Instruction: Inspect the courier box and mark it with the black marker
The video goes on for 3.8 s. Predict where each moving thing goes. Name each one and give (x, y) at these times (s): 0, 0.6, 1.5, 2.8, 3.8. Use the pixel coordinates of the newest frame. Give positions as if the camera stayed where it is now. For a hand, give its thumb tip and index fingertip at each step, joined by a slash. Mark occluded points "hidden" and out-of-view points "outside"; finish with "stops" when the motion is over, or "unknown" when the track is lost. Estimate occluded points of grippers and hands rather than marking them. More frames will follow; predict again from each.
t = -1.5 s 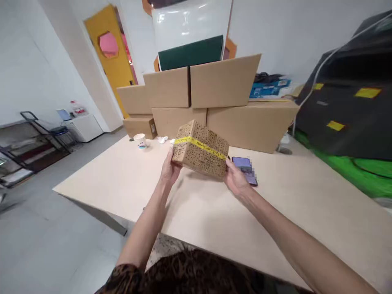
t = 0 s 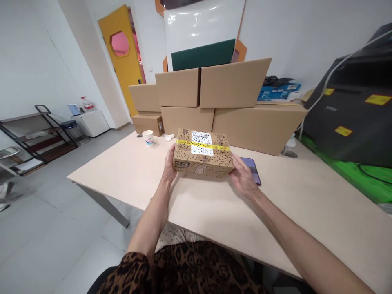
speckled cardboard courier box with yellow tape: (203, 153) (209, 153) (201, 159) (212, 162) (220, 159)
left hand: (170, 148)/(178, 142) (187, 161)/(187, 146) (174, 151)/(176, 146) (196, 168)/(199, 148) (183, 152)/(187, 146)
right hand: (232, 158)/(226, 149) (229, 161)/(230, 145) (216, 180)/(230, 150) (228, 159)/(225, 154) (256, 153)/(245, 153)

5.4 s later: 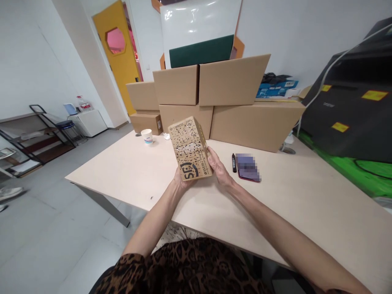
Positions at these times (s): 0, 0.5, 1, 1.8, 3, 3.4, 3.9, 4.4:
black marker: (234, 163) (234, 163) (234, 163) (235, 159) (205, 123) (201, 123) (203, 127) (199, 126)

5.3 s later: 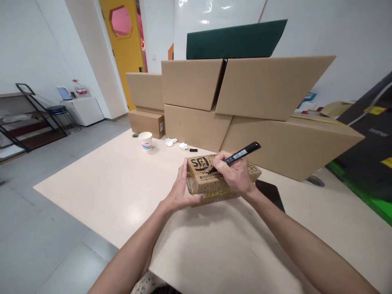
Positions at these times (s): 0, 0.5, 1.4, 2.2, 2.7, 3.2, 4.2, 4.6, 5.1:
black marker: (236, 157) (238, 156) (245, 158) (246, 161) (283, 167) (253, 218) (259, 218) stops
black smartphone: (270, 197) (270, 197) (270, 197) (270, 197) (270, 197) (270, 197) (271, 199) (272, 199) (292, 207)
left hand: (206, 198)/(185, 156) (206, 198)/(186, 155) (206, 198)/(185, 155) (206, 197)/(186, 155) (205, 196)/(185, 155) (204, 194)/(185, 155) (199, 190)/(180, 156) (187, 186)/(167, 159) (225, 209)/(229, 191)
right hand: (213, 161)/(218, 170) (216, 156)/(222, 166) (217, 159)/(222, 169) (218, 163)/(224, 172) (247, 162)/(248, 172) (250, 206)/(240, 208) (253, 192)/(274, 187) (255, 191)/(267, 188) (280, 192)/(275, 171)

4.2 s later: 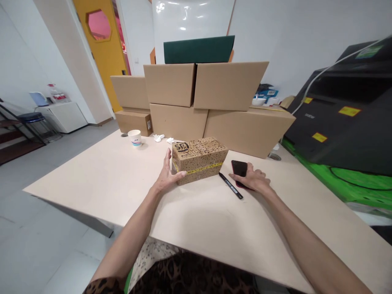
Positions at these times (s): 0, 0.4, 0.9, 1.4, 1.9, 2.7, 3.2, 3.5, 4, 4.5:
black marker: (231, 185) (231, 185) (231, 185) (231, 185) (231, 185) (231, 185) (231, 185) (231, 185) (228, 181) (227, 173)
black smartphone: (241, 172) (242, 174) (251, 168) (215, 183) (213, 188) (264, 180) (256, 181) (256, 184) (300, 212) (300, 212)
left hand: (185, 172)/(168, 148) (174, 169)/(155, 150) (202, 178)/(207, 168) (194, 174)/(194, 162) (195, 172)/(196, 161) (185, 174)/(192, 167) (186, 173)/(192, 167) (185, 173)/(191, 167) (186, 173)/(192, 167) (168, 162)/(164, 157)
right hand: (230, 172)/(247, 166) (232, 171)/(241, 168) (238, 159)/(238, 148) (202, 165)/(202, 153) (203, 162)/(203, 153) (249, 164)/(252, 166) (246, 170)/(245, 170) (246, 173)/(247, 173) (228, 184)/(229, 185) (221, 168)/(216, 155)

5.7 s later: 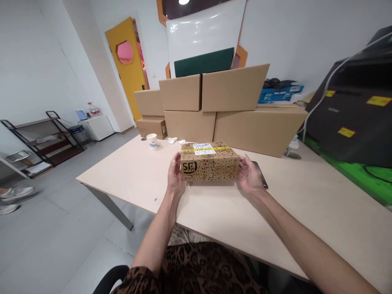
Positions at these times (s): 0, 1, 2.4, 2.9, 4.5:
speckled cardboard courier box with yellow tape: (209, 162) (237, 153) (231, 155) (216, 152) (225, 159)
left hand: (175, 157)/(179, 154) (205, 182)/(197, 155) (194, 165)/(193, 155) (181, 159)/(182, 169) (186, 161)/(190, 152)
right hand: (245, 154)/(230, 155) (263, 149)/(256, 143) (256, 150)/(247, 152) (250, 154)/(239, 150) (249, 152)/(240, 152)

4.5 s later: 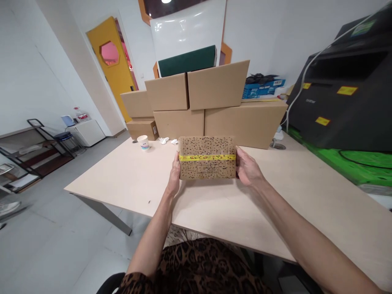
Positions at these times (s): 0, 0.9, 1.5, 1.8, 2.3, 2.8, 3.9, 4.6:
speckled cardboard courier box with yellow tape: (208, 158) (205, 154) (197, 155) (196, 156) (195, 158) (198, 154) (210, 150) (201, 149)
left hand: (176, 162)/(181, 152) (173, 160)/(178, 154) (171, 159)/(165, 151) (174, 161)/(162, 151) (171, 158)/(174, 147) (183, 162)/(178, 154) (194, 172)/(187, 153) (164, 158)/(177, 152)
right hand: (236, 147)/(229, 148) (236, 148)/(229, 149) (220, 155)/(217, 155) (224, 153)/(217, 157) (218, 164)/(209, 162) (215, 167)/(206, 173) (221, 160)/(224, 152) (239, 148)/(223, 149)

